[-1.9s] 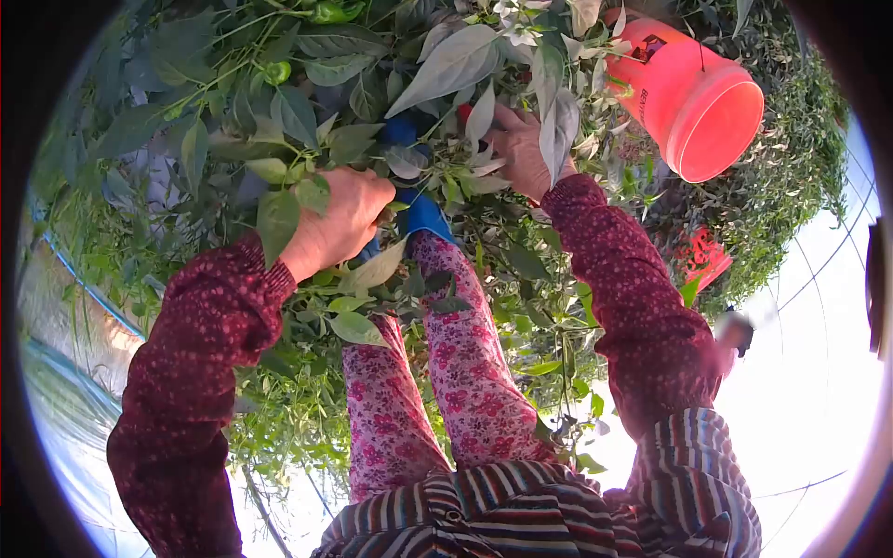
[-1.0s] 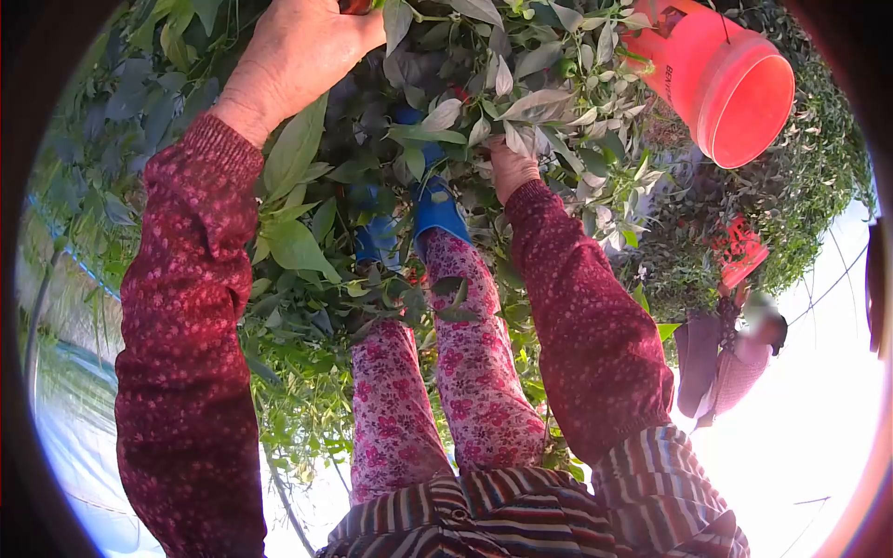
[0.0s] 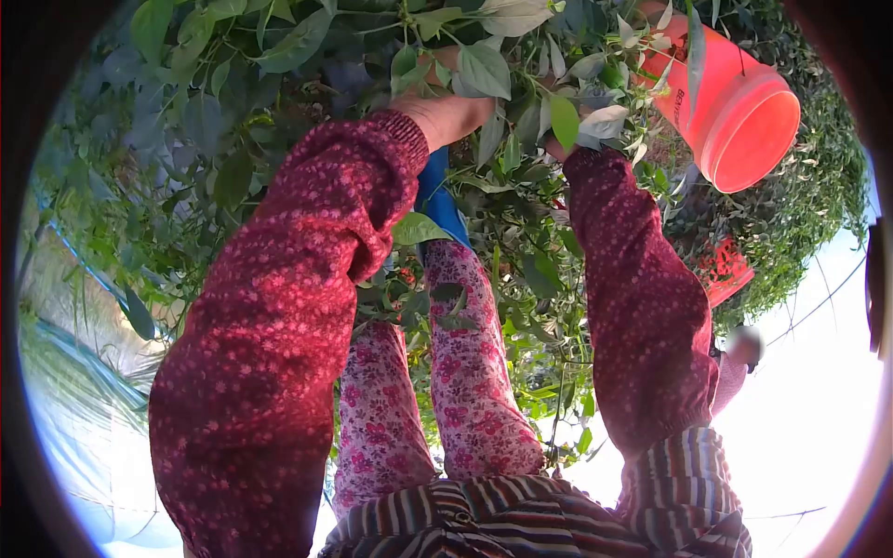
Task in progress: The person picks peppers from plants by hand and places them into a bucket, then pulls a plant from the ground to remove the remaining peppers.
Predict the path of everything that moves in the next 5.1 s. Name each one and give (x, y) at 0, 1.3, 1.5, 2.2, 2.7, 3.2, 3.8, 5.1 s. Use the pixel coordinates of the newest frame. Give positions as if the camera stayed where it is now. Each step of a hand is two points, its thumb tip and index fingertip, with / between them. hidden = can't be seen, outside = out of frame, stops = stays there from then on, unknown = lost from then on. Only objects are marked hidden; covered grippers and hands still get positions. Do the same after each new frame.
handful of red and green peppers: hidden (479, 27) (481, 33) (453, 46) (444, 33) (429, 51) (440, 24) hidden
left hand: (481, 88)/(483, 61) (520, 10)/(489, 10) (507, 17)/(481, 15) (454, 33)/(428, 26) (459, 10)/(435, 11) (455, 22)/(428, 22) (477, 3)/(445, 7) (465, 5)/outside
right hand: (525, 101)/(521, 85) (500, 109)/(499, 93) (478, 84)/(479, 66) (509, 173)/(496, 141) (401, 164)/(406, 143) (405, 139)/(413, 123) (423, 122)/(427, 105) (549, 128)/(540, 126)

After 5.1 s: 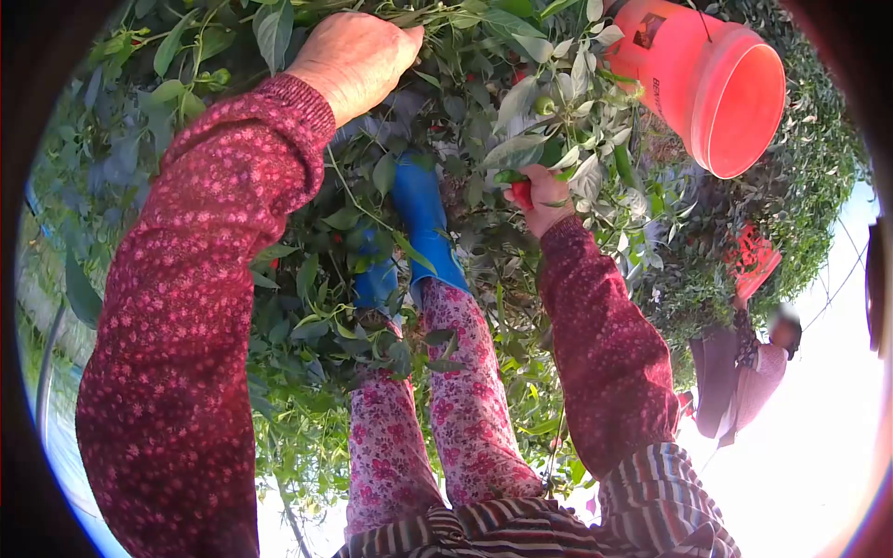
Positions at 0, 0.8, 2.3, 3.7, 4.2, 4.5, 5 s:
handful of red and green peppers: (519, 191) (466, 168) (607, 252) hidden hidden hidden hidden
leafy pepper plant: hidden hidden hidden (483, 42) (483, 42) (510, 53) (424, 16)
left hand: (386, 62)/(412, 28) (379, 72)/(409, 31) (426, 208)/(423, 194) (466, 128)/(455, 130) (469, 65)/(497, 33) (456, 40)/(460, 25) (368, 10)/(382, 18)
right hand: (517, 156)/(510, 155) (479, 146)/(485, 139) (612, 210)/(600, 201) (544, 163)/(527, 139) (522, 220)/(514, 178) (533, 224)/(529, 182) (555, 194)/(547, 174)

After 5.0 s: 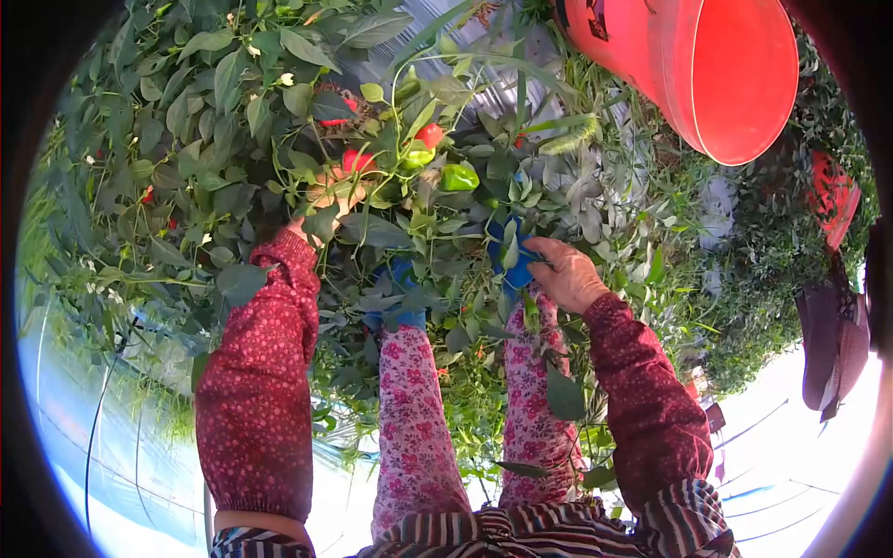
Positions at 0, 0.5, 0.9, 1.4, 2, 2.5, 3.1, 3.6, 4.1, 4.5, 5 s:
handful of mostly red peppers: hidden hidden hidden hidden hidden (414, 173) (628, 193) (620, 182) (612, 171) (379, 139) (438, 132)
leafy pepper plant: (377, 153) (378, 154) (374, 160) (384, 172) (366, 160) (378, 170) (337, 134) (345, 126) (303, 138) (319, 139) (320, 151)
left hand: (337, 175)/(354, 162) (369, 185)/(381, 173) (382, 184)/(392, 177) (392, 183)/(392, 166) (384, 174)/(393, 165) (382, 185)/(388, 173) (345, 161)/(355, 177) (355, 162)/(364, 179) (341, 163)/(357, 172) (351, 189)/(360, 165) (357, 189)/(372, 154)
right hand: (533, 267)/(528, 245) (415, 206)/(407, 174) (400, 228)/(401, 213) (483, 160)/(467, 164) (426, 196)/(413, 170) (410, 186)/(425, 168) (616, 149)/(600, 161) (522, 174)/(535, 170) (571, 161)/(572, 140) (376, 156)/(383, 129) (417, 129)/(408, 132)

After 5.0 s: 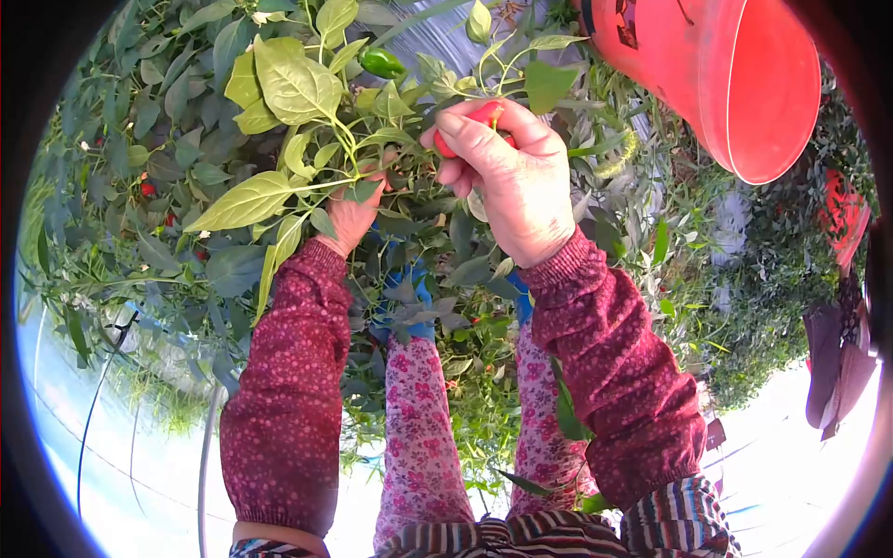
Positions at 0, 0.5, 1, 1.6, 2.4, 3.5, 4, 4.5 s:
handful of mostly red peppers: (474, 128) (474, 251) (534, 158) (441, 130) (489, 121) (472, 190) (492, 206) (585, 137)
leafy pepper plant: (335, 146) (368, 168) (319, 148) (306, 143) (292, 170) (362, 174) (346, 187) (327, 184)
left hand: (372, 189)/(390, 153) (386, 192)/(390, 190) (368, 138)/(393, 151) (425, 149)/(437, 147) (353, 152)/(372, 152) (447, 203)/(455, 167) (453, 199)/(459, 178) (410, 220)/(412, 205)
right hand: (452, 123)/(440, 126) (402, 274)/(404, 251) (523, 124)/(507, 125) (437, 111)/(432, 115) (467, 129)/(478, 124) (443, 202)/(444, 174) (477, 168)/(476, 162) (587, 95)/(572, 87)

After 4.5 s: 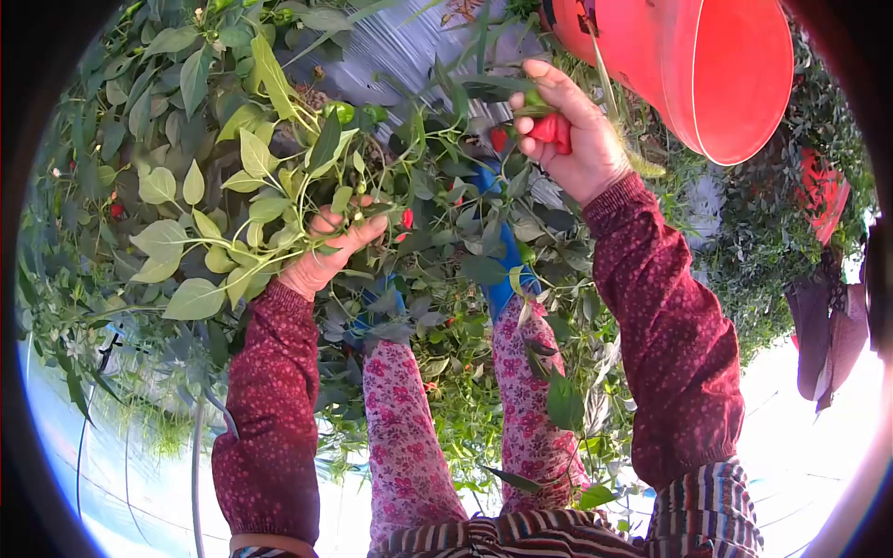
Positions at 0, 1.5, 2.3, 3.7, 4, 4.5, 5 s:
handful of mostly red peppers: (547, 128) (556, 93) hidden hidden hidden hidden hidden
leafy pepper plant: (286, 195) (245, 194) (226, 182) (360, 126) stops
left hand: (373, 226)/(375, 210) (338, 218)/(343, 205) (302, 226)/(290, 166) (514, 301)/(526, 269) (497, 292)/(529, 244) (477, 196)/(479, 186) (469, 229)/(470, 211)
right hand: (548, 86)/(531, 78) (542, 48)/(533, 62) (720, 78)/(691, 52) (549, 294)/(552, 277) (560, 299)/(553, 294) (592, 290)/(582, 284) (639, 133)/(626, 124)

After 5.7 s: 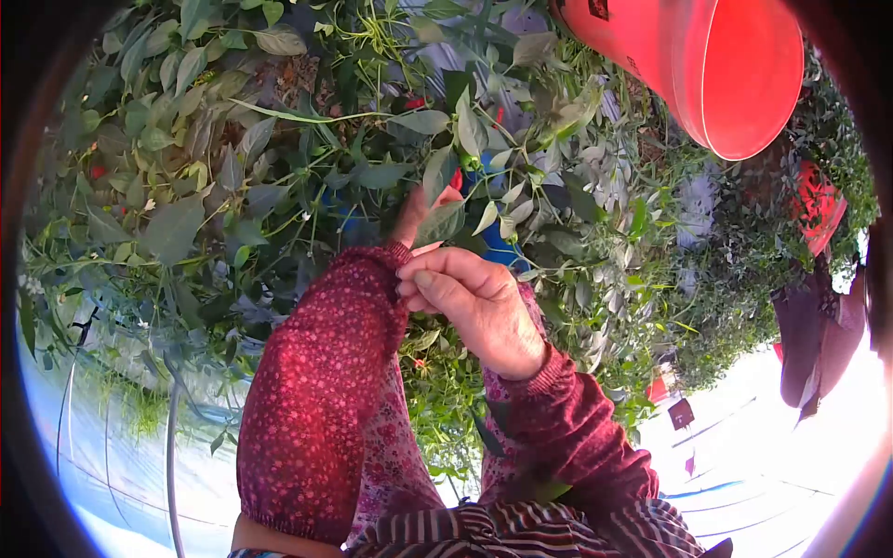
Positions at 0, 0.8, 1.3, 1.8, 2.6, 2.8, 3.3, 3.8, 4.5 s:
small red pepper: hidden hidden (383, 337) (381, 304) (420, 286) (417, 293) hidden hidden hidden
left hand: (457, 204)/(457, 200) (427, 353)/(412, 314) (387, 365)/(378, 356) (384, 351)/(372, 355) (391, 285)/(392, 287) (385, 288)/(386, 291) (389, 275)/(391, 278) (381, 221)/(382, 221) (288, 209)/(290, 198)
right hand: (432, 273)/(412, 269) (425, 297)/(396, 289) (423, 326)/(384, 322) (399, 328)/(388, 324) (413, 329)/(403, 311) (419, 298)/(418, 280) (391, 269)/(396, 278) (400, 235)/(401, 242) (457, 151)/(463, 145)

